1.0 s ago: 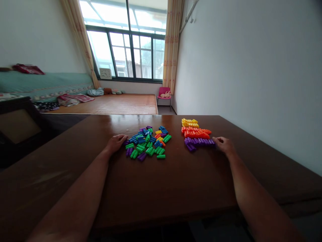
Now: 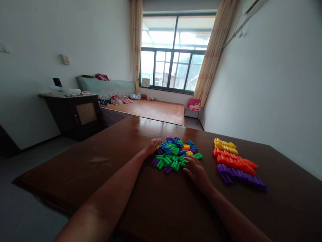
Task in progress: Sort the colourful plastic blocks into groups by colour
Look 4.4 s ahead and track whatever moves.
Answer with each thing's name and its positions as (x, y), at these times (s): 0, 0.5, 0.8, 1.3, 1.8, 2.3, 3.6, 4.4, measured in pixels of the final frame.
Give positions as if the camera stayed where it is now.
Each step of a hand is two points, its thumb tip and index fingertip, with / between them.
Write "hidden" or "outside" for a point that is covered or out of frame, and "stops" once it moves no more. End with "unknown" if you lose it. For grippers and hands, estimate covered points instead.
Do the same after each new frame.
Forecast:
single green block: (186, 176) (184, 177) (179, 188) (179, 188) (179, 188) (179, 188) hidden hidden
single orange block: hidden hidden (186, 165) (186, 165) (186, 165) (188, 165) (199, 162) (199, 162)
right hand: (186, 168)/(184, 159) (186, 165)/(184, 155) (193, 161)/(190, 156) (191, 162)/(187, 159) (192, 163)/(188, 160) (192, 164)/(188, 157) (168, 170)/(164, 164) (194, 165)/(192, 164)

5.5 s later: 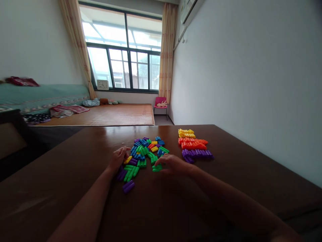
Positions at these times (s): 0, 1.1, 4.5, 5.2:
green block piece: hidden hidden (200, 126) (211, 141)

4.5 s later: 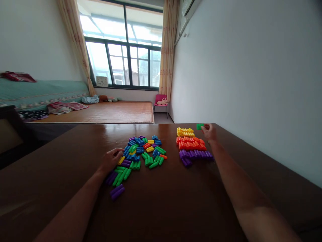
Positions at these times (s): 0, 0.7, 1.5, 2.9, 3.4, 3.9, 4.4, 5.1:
green block piece: (200, 126) (212, 142) stops
green block piece: hidden (146, 159) (150, 163) hidden (220, 140) stops
right hand: (197, 125)/(197, 124) (209, 142)/(216, 141) (153, 165)/(148, 160) unknown

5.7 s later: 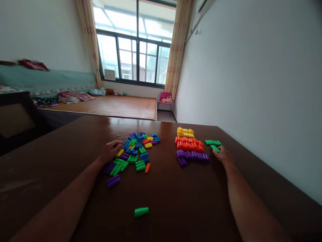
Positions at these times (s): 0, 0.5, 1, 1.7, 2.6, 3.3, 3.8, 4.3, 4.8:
green block piece: (215, 149) (214, 149) (212, 148) (213, 148) (213, 149) (211, 149) (207, 146) (209, 146) (214, 147)
single green block: (141, 212) (150, 209) hidden hidden hidden hidden hidden hidden hidden
left hand: (124, 144)/(125, 143) (150, 219)/(155, 216) (134, 148)/(135, 145) (108, 139)/(112, 142) (111, 140)/(114, 144) (111, 141)/(114, 144) stops
right hand: (213, 150)/(217, 151) (213, 151)/(216, 150) (211, 150)/(214, 148) (213, 149)/(216, 150) (212, 149)/(214, 151) (211, 151)/(213, 149) (216, 145)/(220, 147) (214, 149)/(208, 148) (216, 149)/(215, 146)

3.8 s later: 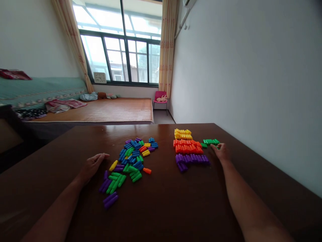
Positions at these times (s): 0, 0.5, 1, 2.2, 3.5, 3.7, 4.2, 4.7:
blue block piece: hidden hidden hidden (136, 168) (153, 164) (155, 163) (153, 169) (182, 164)
left hand: (106, 156)/(108, 157) (106, 156)/(109, 157) (106, 157)/(108, 157) (111, 159)/(114, 160) stops
right hand: (214, 144)/(218, 145) (212, 148)/(206, 147) (214, 148)/(213, 145) (144, 166)/(138, 164) (157, 162)/(156, 161) (156, 164)/(156, 158) (156, 173)/(155, 164) unknown

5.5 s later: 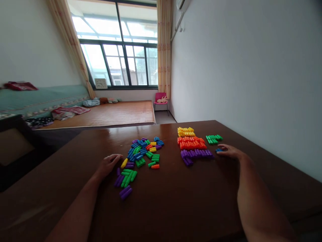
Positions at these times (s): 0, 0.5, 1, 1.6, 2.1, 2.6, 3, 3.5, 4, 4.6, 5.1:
blue block piece: hidden hidden (139, 162) (171, 166) (175, 172) (227, 146) (224, 150) stops
blue block piece: hidden hidden hidden hidden hidden hidden hidden hidden hidden (143, 145) (230, 139)
right hand: (218, 150)/(219, 146) (153, 160)/(150, 156) (139, 165)/(136, 161) (170, 160)/(175, 163) (178, 178)/(170, 171) (226, 148)/(228, 145) (224, 145)/(225, 145) (217, 146)/(223, 144) (170, 157)/(166, 151) (142, 148)/(141, 143) (228, 141)/(231, 136)

